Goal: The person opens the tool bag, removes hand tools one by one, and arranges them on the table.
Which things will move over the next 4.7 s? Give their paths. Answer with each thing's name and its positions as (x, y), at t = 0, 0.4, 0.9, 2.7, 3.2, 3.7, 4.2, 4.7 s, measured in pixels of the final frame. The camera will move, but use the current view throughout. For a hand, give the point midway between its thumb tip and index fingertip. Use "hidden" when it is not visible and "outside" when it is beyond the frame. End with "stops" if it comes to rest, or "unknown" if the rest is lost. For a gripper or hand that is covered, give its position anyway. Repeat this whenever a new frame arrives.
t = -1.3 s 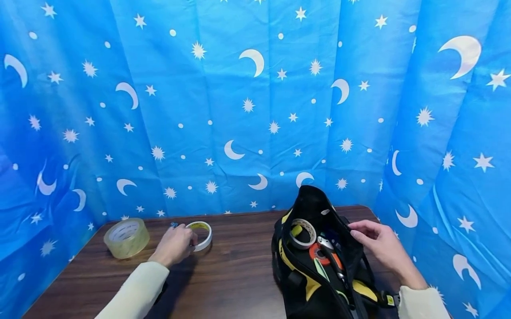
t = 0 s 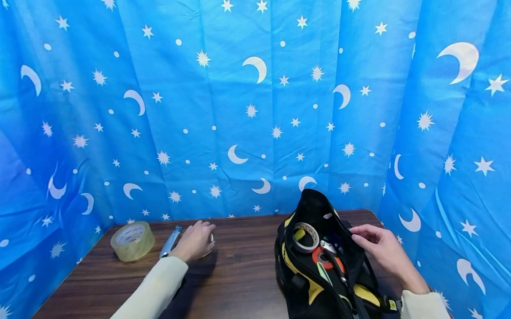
light green scissors: (324, 273) (324, 273) (324, 273) hidden (336, 289) (332, 282) (323, 251) (263, 225)
left hand: (206, 233) (240, 219) (293, 225) unknown

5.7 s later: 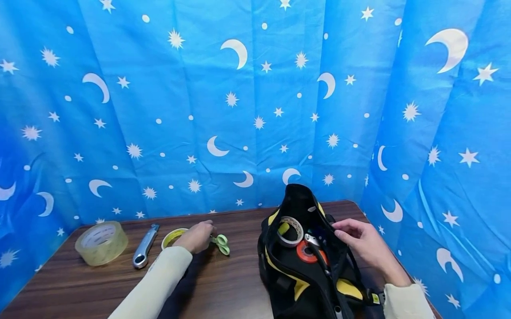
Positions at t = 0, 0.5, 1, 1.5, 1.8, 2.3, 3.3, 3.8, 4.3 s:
light green scissors: (218, 242) (228, 243) (229, 246) (221, 246) (217, 243) (227, 244) stops
white tape roll with brown printed core: (290, 231) (290, 231) (290, 231) (290, 231) (290, 231) (290, 231) hidden hidden (301, 239)
left hand: (204, 236) (214, 234) (222, 237) (210, 254) (208, 251) (238, 220) unknown

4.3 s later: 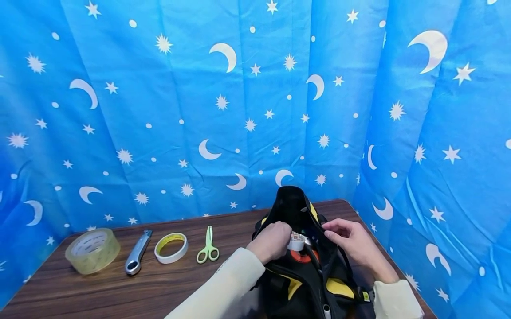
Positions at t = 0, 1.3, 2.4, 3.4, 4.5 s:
white tape roll with brown printed core: (294, 240) (236, 199) (238, 233) stops
yellow highlighter: (272, 233) (272, 233) (272, 233) hidden (292, 242)
left hand: (276, 243) (221, 212) (222, 238) (282, 247) (270, 257)

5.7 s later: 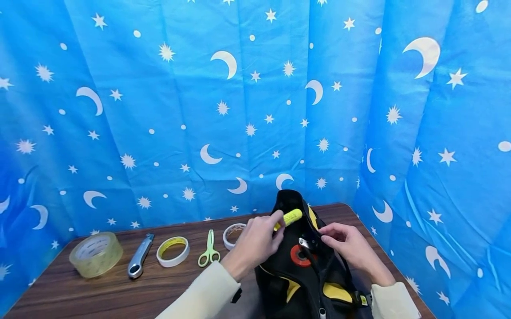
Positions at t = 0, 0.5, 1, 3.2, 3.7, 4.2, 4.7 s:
yellow highlighter: (287, 220) (227, 230) (161, 250) (83, 303) (87, 302) (91, 301) (91, 301)
left hand: (272, 226) (214, 243) (149, 263) (72, 302) unknown

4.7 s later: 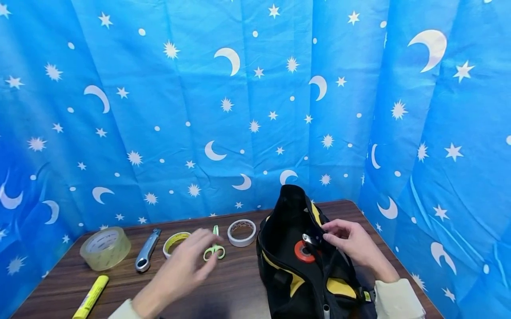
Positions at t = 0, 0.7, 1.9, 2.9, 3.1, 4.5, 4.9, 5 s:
black and orange utility knife: (314, 248) (320, 252) (315, 249) (246, 238) (225, 247) (132, 304) stops
left hand: (212, 246) (300, 247) (306, 258) (240, 238) (218, 245) (131, 317) (130, 318) outside
right hand: (311, 231) (321, 223) (321, 222) (319, 224) (318, 225) (314, 228) stops

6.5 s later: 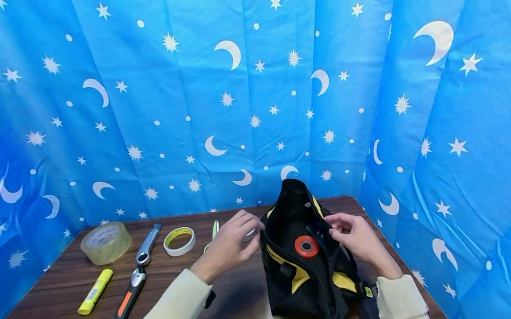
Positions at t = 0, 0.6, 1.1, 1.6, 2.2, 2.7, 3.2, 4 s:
red-orange tape roll: (307, 246) (307, 246) (307, 246) (309, 247) (302, 229) (266, 213) (208, 248) (167, 281)
left hand: (250, 231) (295, 231) (292, 242) (292, 245) (286, 235) (253, 225) (191, 255) (154, 286)

